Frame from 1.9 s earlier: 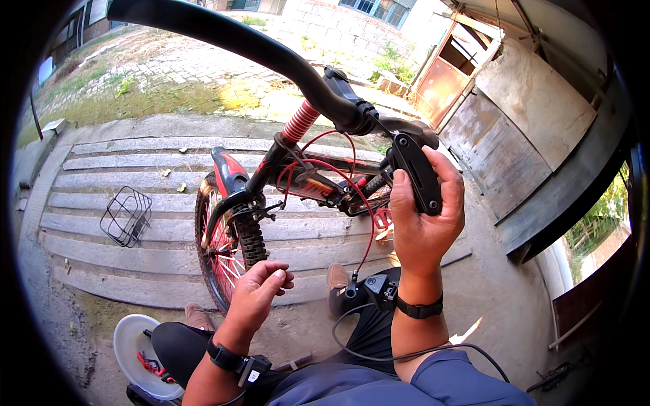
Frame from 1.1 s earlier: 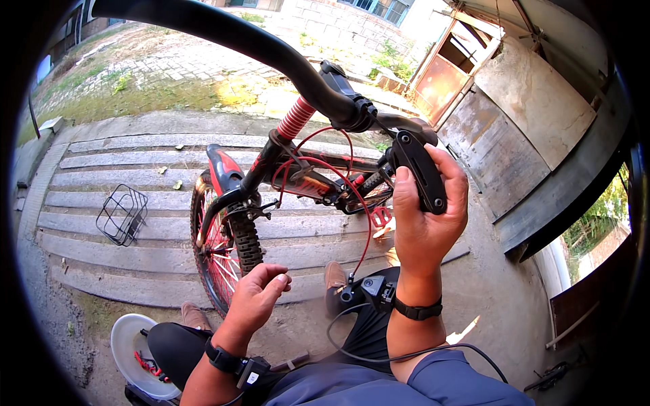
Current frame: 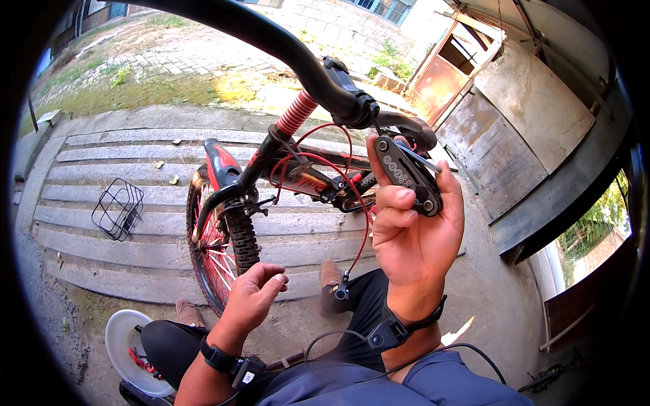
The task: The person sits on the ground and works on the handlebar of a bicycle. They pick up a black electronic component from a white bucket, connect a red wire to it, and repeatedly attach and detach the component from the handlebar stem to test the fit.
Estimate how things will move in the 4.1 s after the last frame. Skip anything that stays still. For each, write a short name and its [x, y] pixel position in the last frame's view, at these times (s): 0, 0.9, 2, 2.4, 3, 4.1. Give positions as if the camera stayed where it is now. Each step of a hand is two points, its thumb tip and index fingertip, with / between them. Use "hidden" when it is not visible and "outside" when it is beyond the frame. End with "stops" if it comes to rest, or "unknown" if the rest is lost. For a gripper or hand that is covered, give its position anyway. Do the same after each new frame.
black folding hex multi-tool: [407, 176] [401, 170] [387, 183] [391, 183] [395, 179] [399, 177]
left hand: [280, 277]/[283, 273] [282, 280]/[284, 275] [350, 129]/[366, 144] [372, 126]/[377, 142] [370, 125]/[379, 135] [364, 122]/[372, 130]
right hand: [447, 164]/[396, 135] [430, 159]/[410, 126] [383, 209]/[384, 163] [394, 196]/[401, 160] [439, 181]/[382, 175] [387, 216]/[438, 165]

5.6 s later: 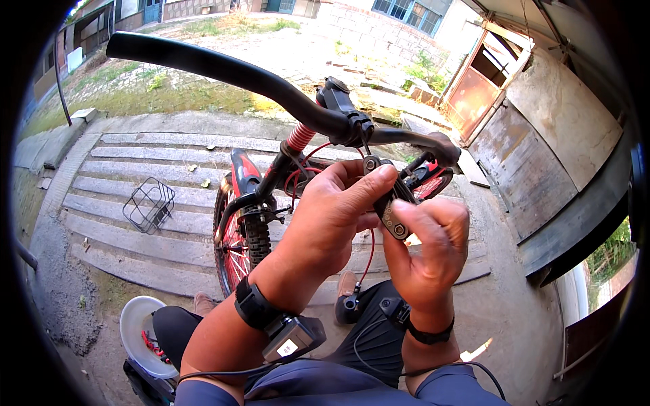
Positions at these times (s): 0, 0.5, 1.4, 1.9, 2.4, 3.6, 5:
black folding hex multi-tool: [389, 197] [388, 195] [388, 192] [387, 196] [384, 194] [392, 193] [368, 196]
left hand: [386, 163]/[384, 169] [358, 165]/[383, 164] [378, 173]/[389, 170] [373, 171]/[393, 163] [357, 174]/[382, 169] [385, 183]/[386, 172] [364, 188]/[370, 178]
right hand: [387, 221]/[409, 198] [375, 230]/[401, 209] [386, 225]/[403, 202] [404, 232]/[401, 198] [381, 233]/[404, 208] [392, 223]/[418, 206] [383, 240]/[409, 205]

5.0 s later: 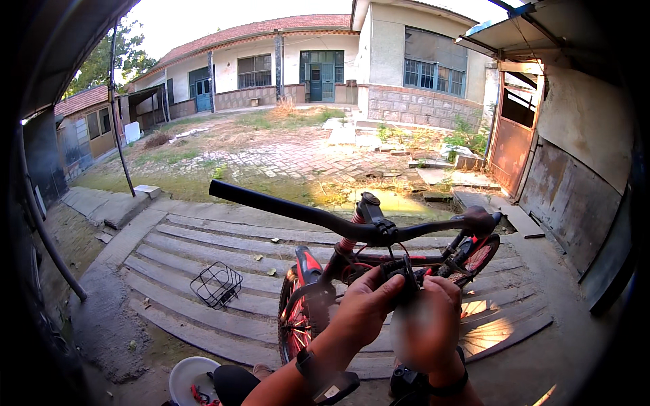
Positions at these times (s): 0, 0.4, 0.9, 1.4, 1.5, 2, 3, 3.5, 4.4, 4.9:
black folding hex multi-tool: [400, 280] [407, 278] [412, 269] [409, 280] [408, 280] [396, 282] [413, 277] [403, 283] [408, 284] [408, 280]
left hand: [396, 275]/[403, 266] [398, 273]/[406, 262] [394, 267]/[407, 260] [383, 269]/[411, 263] [382, 268]/[413, 261] [374, 268]/[404, 268] [381, 270]/[401, 260] [385, 262]/[405, 247] [385, 266]/[402, 250] [390, 266]/[406, 257]
right hand: [414, 312]/[428, 283] [402, 305]/[426, 283] [419, 295]/[429, 273] [402, 313]/[434, 273] [403, 312]/[434, 276] [398, 311]/[412, 288] [414, 302]/[431, 278] [406, 311]/[437, 272] [402, 317]/[430, 273] [420, 296]/[419, 277]

